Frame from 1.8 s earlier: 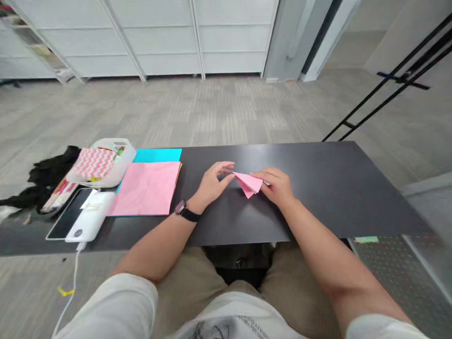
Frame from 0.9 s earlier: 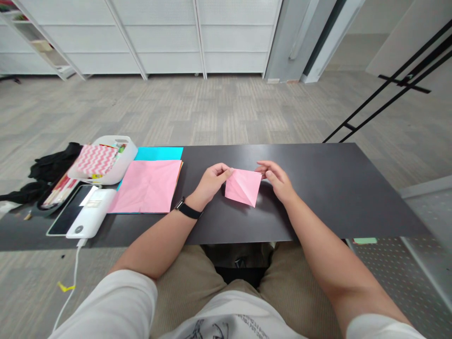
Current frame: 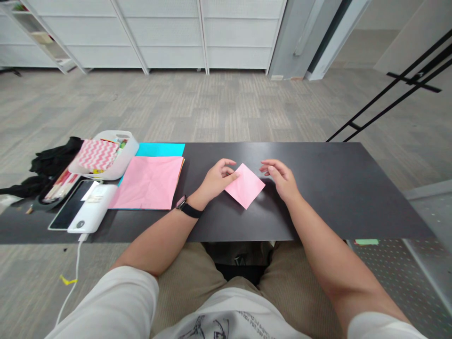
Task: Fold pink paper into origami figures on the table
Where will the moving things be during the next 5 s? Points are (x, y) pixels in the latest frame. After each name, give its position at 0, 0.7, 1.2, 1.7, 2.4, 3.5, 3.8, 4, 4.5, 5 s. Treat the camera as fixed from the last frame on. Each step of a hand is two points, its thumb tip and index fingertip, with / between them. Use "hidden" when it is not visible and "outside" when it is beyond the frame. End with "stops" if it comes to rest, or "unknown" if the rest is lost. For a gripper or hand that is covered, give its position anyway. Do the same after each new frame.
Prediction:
left hand: (241, 175)/(235, 166) (240, 181)/(242, 170) (238, 184)/(246, 173) (227, 186)/(243, 179) (219, 180)/(233, 181) (240, 192)/(246, 175) stops
right hand: (267, 167)/(260, 165) (246, 186)/(243, 175) (246, 187)/(244, 175) (246, 186)/(244, 175) (246, 186)/(244, 175) (253, 187)/(251, 182) (261, 189)/(260, 189) (266, 184)/(268, 190) (268, 179)/(269, 190) (251, 189)/(247, 181)

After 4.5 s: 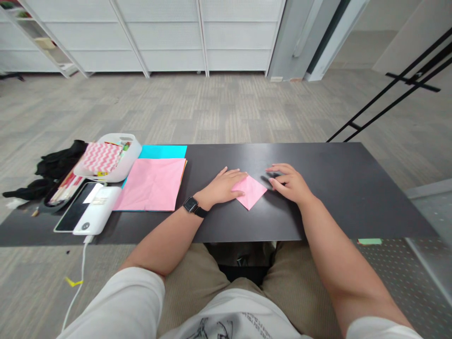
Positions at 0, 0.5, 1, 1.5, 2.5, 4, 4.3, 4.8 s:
folded pink origami paper: (249, 191) (248, 191) (247, 191) (246, 188) (245, 182) (250, 187) stops
left hand: (244, 193)/(248, 176) (242, 194)/(249, 177) (226, 191)/(236, 191) (243, 186)/(249, 178) (241, 187)/(247, 180) (243, 198)/(247, 202) (243, 197)/(248, 198) (248, 191)/(248, 191)
right hand: (270, 179)/(271, 190) (254, 189)/(249, 182) (254, 189)/(249, 181) (252, 186)/(247, 178) (261, 183)/(252, 181) (257, 181)/(257, 181) (255, 180)/(256, 181) (252, 181)/(255, 181)

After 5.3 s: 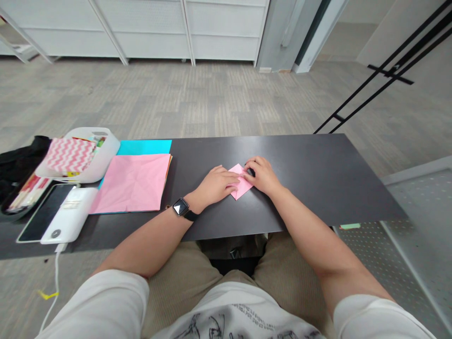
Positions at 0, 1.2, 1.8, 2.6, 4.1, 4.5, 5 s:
left hand: (237, 188)/(241, 186) (234, 185)/(241, 182) (234, 182)/(239, 179) (233, 182)/(240, 177) (240, 197)/(240, 180) (240, 199)/(241, 173) (232, 192)/(239, 167)
right hand: (242, 174)/(243, 172) (252, 168)/(251, 164) (243, 172)/(244, 171) (238, 192)/(234, 171) (246, 170)/(248, 159) (244, 174)/(243, 171) (244, 178)/(236, 179)

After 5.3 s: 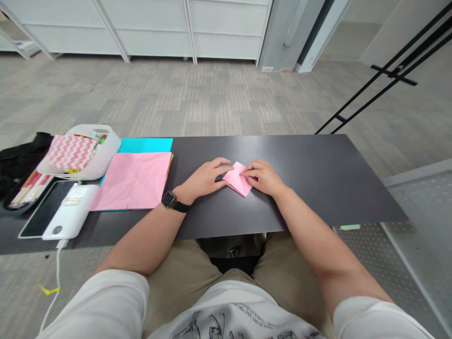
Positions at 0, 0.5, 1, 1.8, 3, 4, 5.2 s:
left hand: (227, 181)/(235, 171) (227, 181)/(232, 177) (229, 177)/(228, 176) (229, 176)/(226, 175) (222, 176)/(231, 178) (224, 198)/(235, 196) (229, 191)/(231, 188)
right hand: (247, 177)/(239, 178) (244, 181)/(238, 179) (240, 186)/(233, 183) (241, 185)/(235, 178) (238, 180)/(233, 175) stops

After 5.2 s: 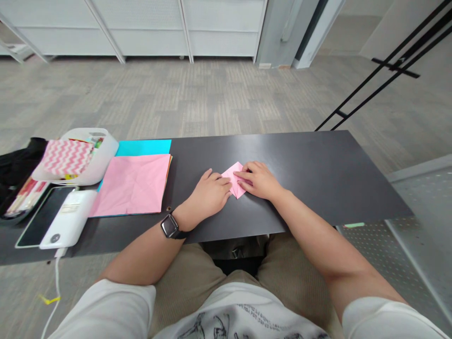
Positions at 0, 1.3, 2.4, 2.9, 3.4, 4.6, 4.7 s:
folded pink origami paper: (236, 180) (235, 185) (238, 184) (239, 184) (239, 188) stops
left hand: (230, 193)/(232, 189) (228, 180)/(229, 174) (232, 181)/(233, 169) (233, 180)/(234, 170) (233, 177)/(231, 177) (232, 180)/(235, 181) (230, 181)/(235, 183)
right hand: (239, 182)/(233, 175) (238, 189)/(232, 184) (242, 178)/(238, 172) (243, 178)/(238, 169) (242, 177)/(241, 176) (246, 179)/(240, 181) (247, 180)/(240, 182)

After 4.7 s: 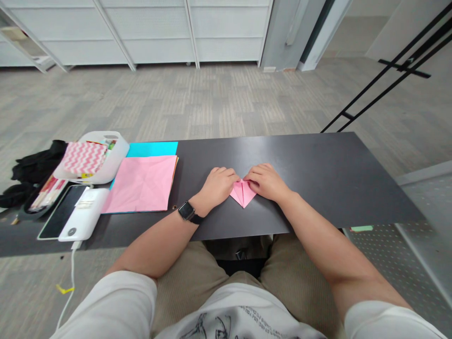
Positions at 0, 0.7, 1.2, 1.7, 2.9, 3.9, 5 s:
left hand: (234, 182)/(239, 184) (235, 190)/(244, 185) (235, 192)/(245, 187) (235, 193)/(244, 187) (231, 185)/(235, 187) (236, 188)/(239, 178) (237, 186)/(236, 172)
right hand: (250, 181)/(244, 183) (253, 182)/(241, 182) (258, 176)/(247, 180) (263, 175)/(250, 179) (256, 178)/(242, 179) (247, 175)/(244, 174) (249, 177)/(246, 172)

